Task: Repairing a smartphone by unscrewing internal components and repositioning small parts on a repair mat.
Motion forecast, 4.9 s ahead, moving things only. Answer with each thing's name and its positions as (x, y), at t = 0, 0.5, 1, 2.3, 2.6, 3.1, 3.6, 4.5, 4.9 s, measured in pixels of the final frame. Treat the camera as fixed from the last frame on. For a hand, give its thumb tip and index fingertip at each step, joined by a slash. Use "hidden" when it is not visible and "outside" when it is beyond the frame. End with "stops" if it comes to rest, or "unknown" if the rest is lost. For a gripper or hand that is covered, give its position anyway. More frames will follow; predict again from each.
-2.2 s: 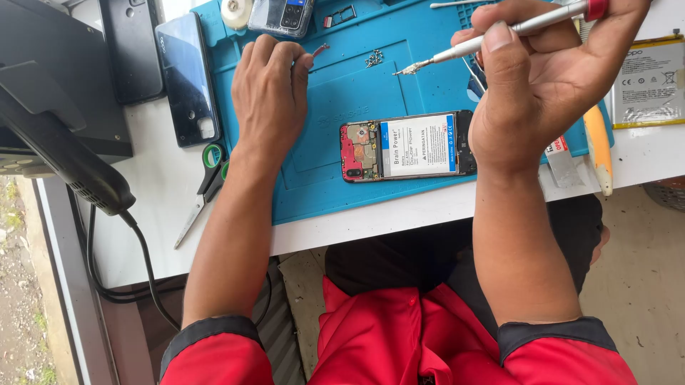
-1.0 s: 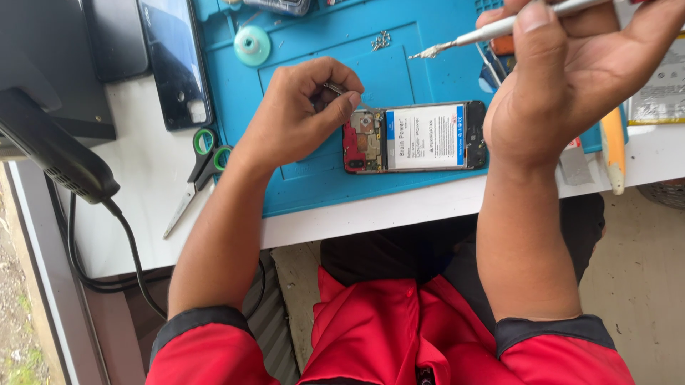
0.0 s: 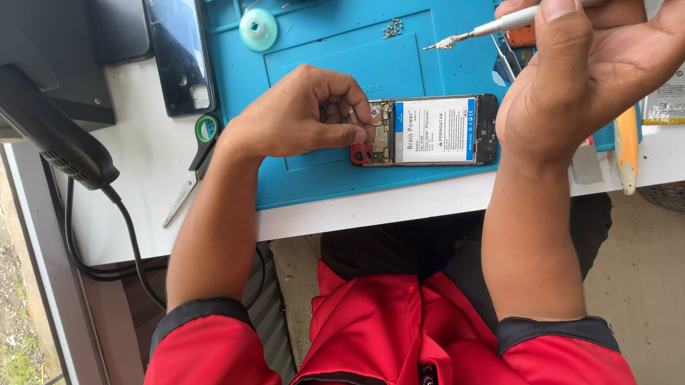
silver precision screwdriver with red cap: (524, 16) (534, 16) (535, 17) (532, 16) (533, 15) (532, 17) (533, 17) (555, 9) (549, 9)
small thin metal bracket: (359, 133) (368, 139) stops
left hand: (366, 137)/(369, 126) (374, 136)/(377, 122) (365, 119)/(380, 118) (368, 123)/(380, 103) (366, 125)/(379, 84) (361, 127)/(376, 89) (370, 103)/(366, 87) outside outside
right hand: outside (557, 0)/outside (557, 1)/outside (554, 0)/outside (554, 0)/outside outside outside stops

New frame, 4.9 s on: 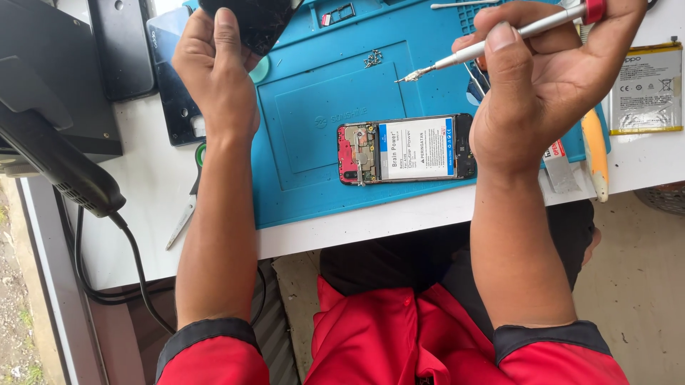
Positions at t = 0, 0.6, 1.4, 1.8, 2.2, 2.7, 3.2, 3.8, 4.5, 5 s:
blue phone with cracked screen and stickers: (259, 17) (258, 24) (260, 24) (261, 24) (262, 23) (262, 25) (246, 22) (227, 22) (310, 31) (296, 24)
left hand: (223, 11)/(239, 24) (221, 16)/(236, 28) (224, 18)/(240, 25) (225, 20)/(240, 25) (229, 22)/(240, 22) (234, 27)/(247, 20) (223, 25)/(236, 17) (242, 37)/(221, 38) (226, 42)/(219, 73) (226, 34)/(209, 51)

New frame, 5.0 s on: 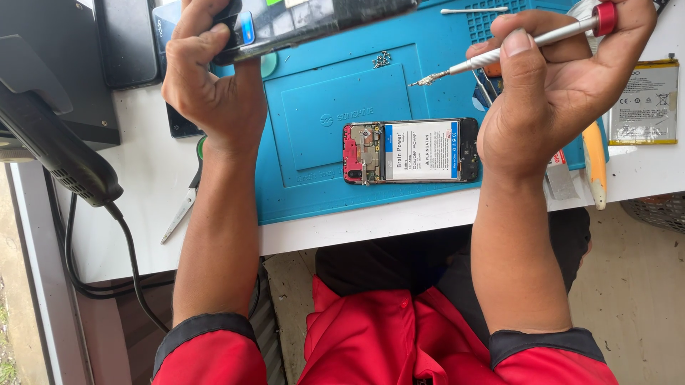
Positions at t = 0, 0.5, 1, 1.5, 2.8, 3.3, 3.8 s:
silver precision screwdriver with red cap: (515, 48) (513, 48) (513, 49) (506, 52) (496, 59) (492, 60) (488, 60)
blue phone with cracked screen and stickers: (312, 19) (256, 12) (304, 14) (301, 23) hidden hidden hidden
left hand: (241, 26)/(223, 42) (231, 28)/(234, 25) (288, 28)/outside (349, 92)/(344, 89) (366, 193)/(356, 129) (336, 195)/(364, 133) (341, 182)/(314, 178)
right hand: (520, 33)/outside (516, 33)/outside (516, 33)/outside (515, 34)/outside (513, 35)/(570, 24) unknown

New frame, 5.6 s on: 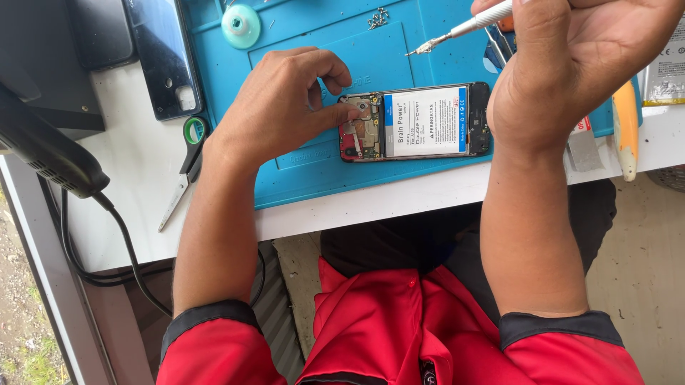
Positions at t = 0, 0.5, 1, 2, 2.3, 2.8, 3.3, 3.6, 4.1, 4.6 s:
silver precision screwdriver with red cap: hidden (507, 9) (511, 9) (500, 13) (466, 30) (466, 29) (464, 33) stops
small thin metal bracket: (356, 129) (358, 130) (360, 127) (362, 129) (371, 127) stops
left hand: (352, 111)/(343, 92) (361, 159)/(337, 97) (381, 162)/(368, 92) (377, 149)/(372, 92) (380, 149)/(370, 93) (379, 152)/(371, 91) (381, 145)/(369, 96) (384, 145)/(368, 93) (379, 142)/(368, 95) (377, 143)/(366, 96)

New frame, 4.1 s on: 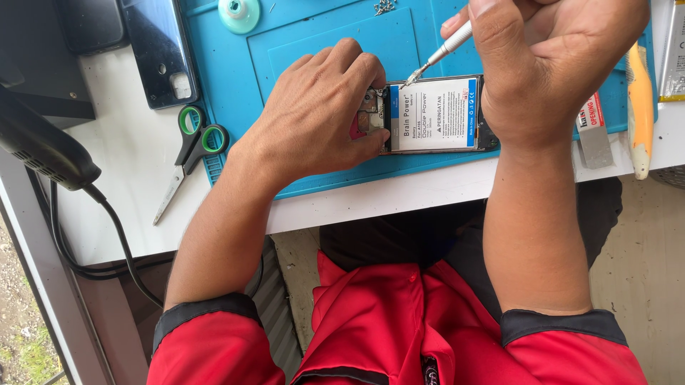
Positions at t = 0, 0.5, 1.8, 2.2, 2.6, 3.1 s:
left hand: (383, 135)/(373, 85) (381, 136)/(371, 86) (383, 143)/(381, 87) (389, 156)/(378, 86) (394, 153)/(370, 89) (391, 149)/(367, 95)

